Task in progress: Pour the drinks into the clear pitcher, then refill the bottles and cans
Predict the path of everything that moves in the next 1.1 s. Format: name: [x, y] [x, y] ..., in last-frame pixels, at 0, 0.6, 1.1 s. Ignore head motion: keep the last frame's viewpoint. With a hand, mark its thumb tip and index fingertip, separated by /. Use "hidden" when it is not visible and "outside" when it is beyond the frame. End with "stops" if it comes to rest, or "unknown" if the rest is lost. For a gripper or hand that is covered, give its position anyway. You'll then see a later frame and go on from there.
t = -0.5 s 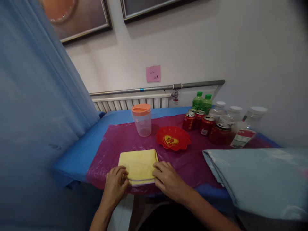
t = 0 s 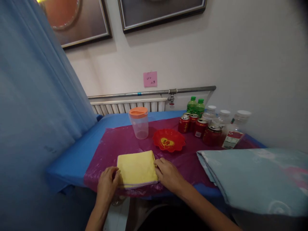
left hand: [117, 170]/[118, 170] [126, 163]/[125, 159] [124, 163]/[122, 159]
right hand: [156, 168]/[153, 167] [152, 166]/[150, 157] [150, 167]/[149, 160]

